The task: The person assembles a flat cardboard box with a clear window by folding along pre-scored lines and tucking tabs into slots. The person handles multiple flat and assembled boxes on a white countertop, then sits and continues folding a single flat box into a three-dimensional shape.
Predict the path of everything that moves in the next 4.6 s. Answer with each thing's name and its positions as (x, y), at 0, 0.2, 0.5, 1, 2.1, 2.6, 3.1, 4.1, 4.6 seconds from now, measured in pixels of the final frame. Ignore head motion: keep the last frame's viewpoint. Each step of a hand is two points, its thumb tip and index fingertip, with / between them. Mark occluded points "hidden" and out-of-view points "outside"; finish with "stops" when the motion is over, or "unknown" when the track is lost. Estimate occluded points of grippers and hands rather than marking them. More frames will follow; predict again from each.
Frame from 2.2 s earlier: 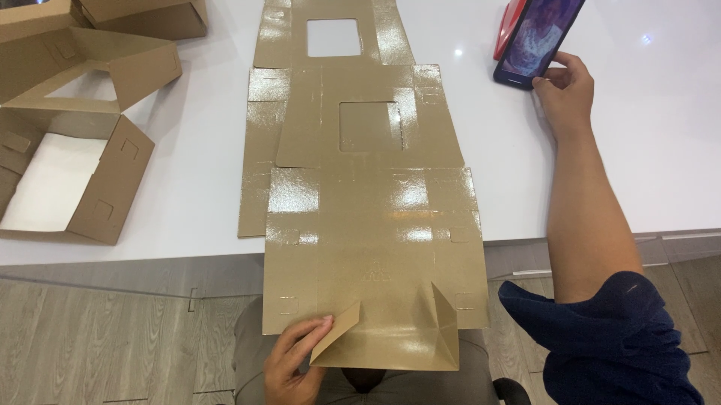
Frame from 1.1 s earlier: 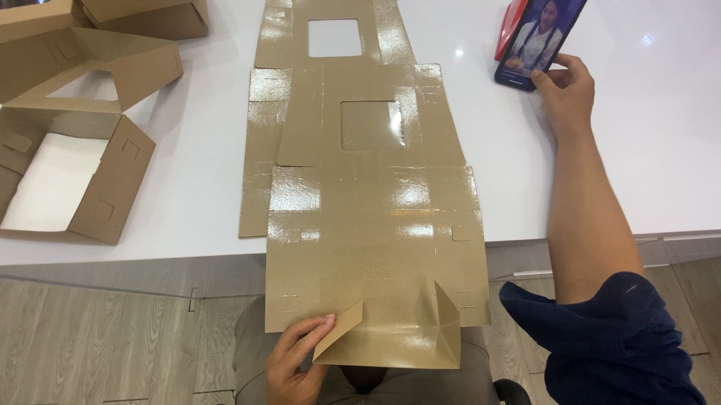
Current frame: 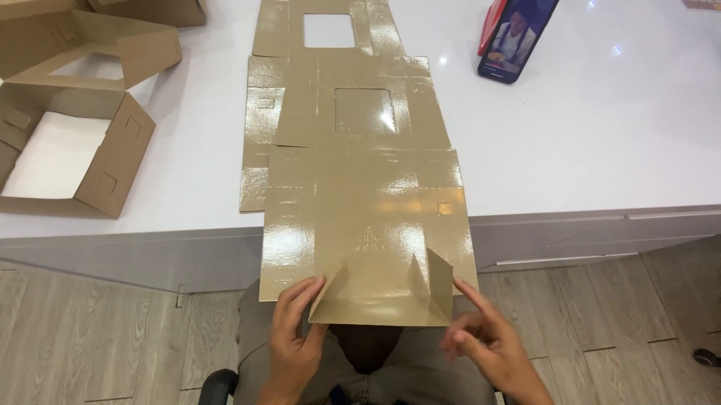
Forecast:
brown cardboard box blank with clear window: (365, 186) (367, 191) (364, 204) (370, 202) (361, 217) (361, 206) (363, 205) (357, 210) (377, 216)
left hand: (325, 314)/(322, 282) (321, 319)/(339, 298) (333, 324)/(316, 293) (311, 329)/(310, 284) (269, 351)/(235, 300) (289, 322)/(319, 291) (349, 351)/(334, 310) (349, 391)/(318, 313) outside/(317, 366)
right hand: (453, 332)/(456, 281) (430, 331)/(426, 284) (428, 312)/(416, 305) (447, 308)/(427, 298) (468, 330)/(479, 277) (440, 332)/(470, 275) (446, 324)/(452, 273) (446, 342)/(476, 282) (474, 360)/(485, 306)

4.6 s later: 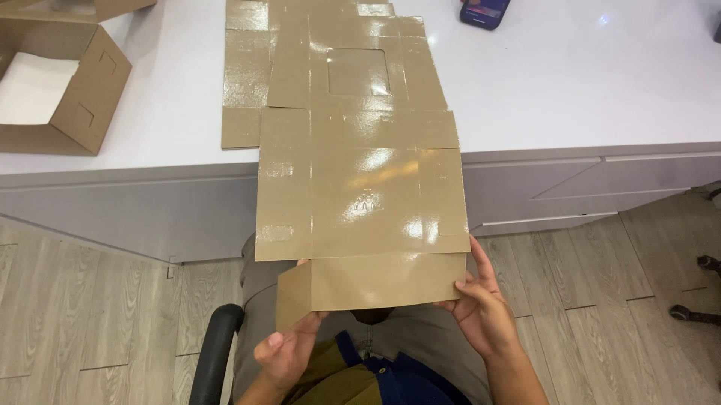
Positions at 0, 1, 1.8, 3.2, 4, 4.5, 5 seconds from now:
brown cardboard box blank with clear window: (363, 151) (358, 171) (356, 165) (359, 161) (358, 178) (349, 185) (356, 187)
left hand: (280, 330)/(308, 297) (338, 332)/(359, 318) (312, 313)/(335, 276) (263, 230)/(272, 216) (296, 249)/(313, 226) (318, 252)/(321, 234) (330, 250)/(333, 236)
right hand: (457, 284)/(468, 237) (445, 269)/(430, 245) (417, 293)/(409, 263) (445, 236)/(468, 196) (457, 274)/(438, 231) (457, 266)/(439, 238) (401, 269)/(408, 221)

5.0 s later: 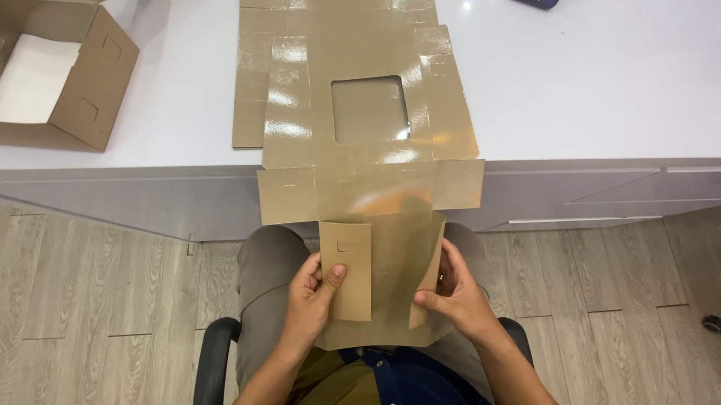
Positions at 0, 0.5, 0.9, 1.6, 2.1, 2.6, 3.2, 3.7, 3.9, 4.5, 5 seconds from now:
brown cardboard box blank with clear window: (373, 197) (367, 199) (379, 239) (364, 266) (374, 217) (379, 206) (381, 228) (384, 219) (381, 233) (388, 268) (368, 249)
left hand: (341, 267)/(346, 248) (335, 273)/(340, 254) (324, 297)/(328, 284) (304, 302)/(284, 332) (326, 290)/(337, 296) (333, 286)/(347, 278) (337, 279)/(320, 245) (314, 260)/(332, 237) (326, 260)/(316, 258) (330, 275)/(333, 300) (337, 302)/(301, 229)
right hand: (418, 294)/(428, 235) (424, 285)/(412, 257) (419, 311)/(418, 288) (419, 317)/(408, 307) (414, 284)/(409, 269) (416, 299)/(416, 262) (452, 265)/(500, 223) (456, 250)/(450, 251) (445, 264)/(443, 234) (429, 282)/(443, 275) (417, 291)/(436, 235)

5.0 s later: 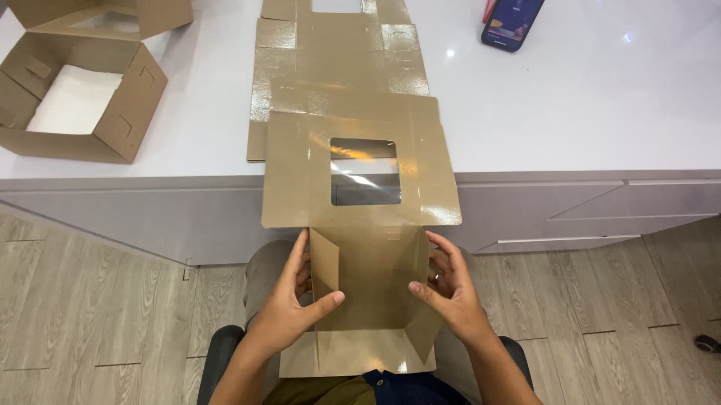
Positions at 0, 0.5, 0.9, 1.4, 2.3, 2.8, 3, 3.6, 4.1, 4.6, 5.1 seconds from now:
brown cardboard box blank with clear window: (367, 247) (382, 227) (383, 229) (395, 252) (381, 236) (372, 217) (363, 220) (352, 209) stops
left hand: (340, 293)/(306, 232) (307, 255)/(324, 226) (319, 252)/(328, 241) (305, 283)/(320, 272) (326, 261)/(330, 244) (321, 247)/(324, 238) (312, 255)/(316, 245) (310, 257)/(307, 238) stops
right hand: (412, 284)/(427, 236) (458, 252)/(435, 242) (475, 288)/(441, 232) (476, 311)/(458, 264) (440, 260)/(439, 239) (501, 67)/(505, 39) (514, 48)/(522, 15) (529, 46)/(536, 23) (514, 60)/(502, 44) stops

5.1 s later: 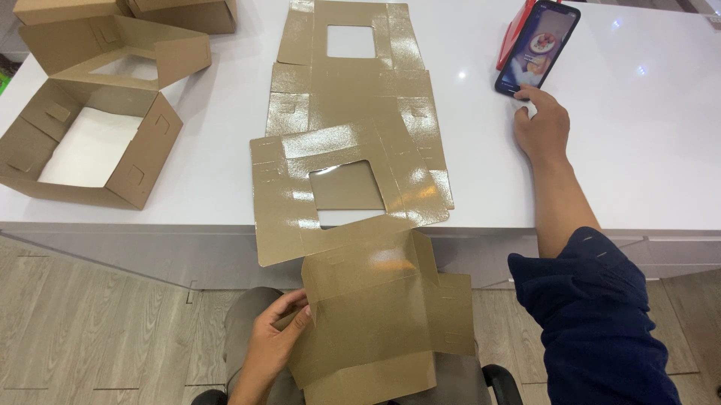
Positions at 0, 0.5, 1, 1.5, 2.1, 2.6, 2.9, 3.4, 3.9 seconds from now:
brown cardboard box blank with clear window: (360, 260) (362, 260) (361, 260) (361, 260) (359, 257) (384, 259) (403, 269) (413, 287) (413, 308)
left hand: (311, 308)/(314, 292) (311, 308)/(315, 292) (311, 308)/(314, 292) (312, 308)/(316, 292) (309, 306)/(312, 289) (319, 288)/(326, 273) (334, 287)/(343, 274) (357, 328)/(358, 308) (350, 338)/(351, 328)
right hand: (528, 113)/(515, 98) (532, 114)/(521, 98) (533, 113)/(521, 98) (524, 115)/(510, 100) (538, 109)/(520, 94) (473, 278)/(463, 260) (490, 300)/(477, 285) (477, 321)/(469, 299) (456, 339)/(463, 320)

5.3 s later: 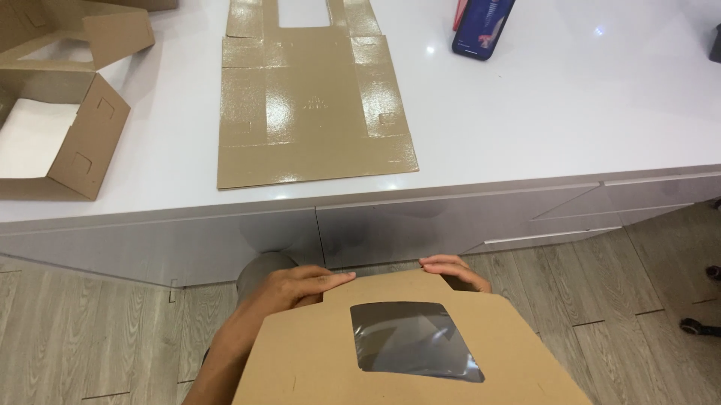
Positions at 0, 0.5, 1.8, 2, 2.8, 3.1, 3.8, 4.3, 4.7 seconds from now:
brown cardboard box blank with clear window: (389, 309) (390, 346) (383, 351) (380, 329) (380, 321) (379, 329) (382, 341) (381, 349) (377, 342)
left hand: (324, 302)/(351, 280) (324, 323)/(351, 308) (333, 338)/(363, 280) (337, 308)/(365, 266) (339, 297)/(360, 274) (337, 311)/(360, 286) (335, 321)/(346, 301) (334, 314)/(332, 308) (334, 306)/(331, 302)
right hand: (442, 296)/(426, 270) (444, 313)/(439, 302) (416, 327)/(392, 281) (414, 314)/(390, 271) (410, 300)/(388, 265) (404, 316)/(379, 278) (402, 324)/(390, 294) (408, 313)/(401, 298) (399, 309)/(398, 297)

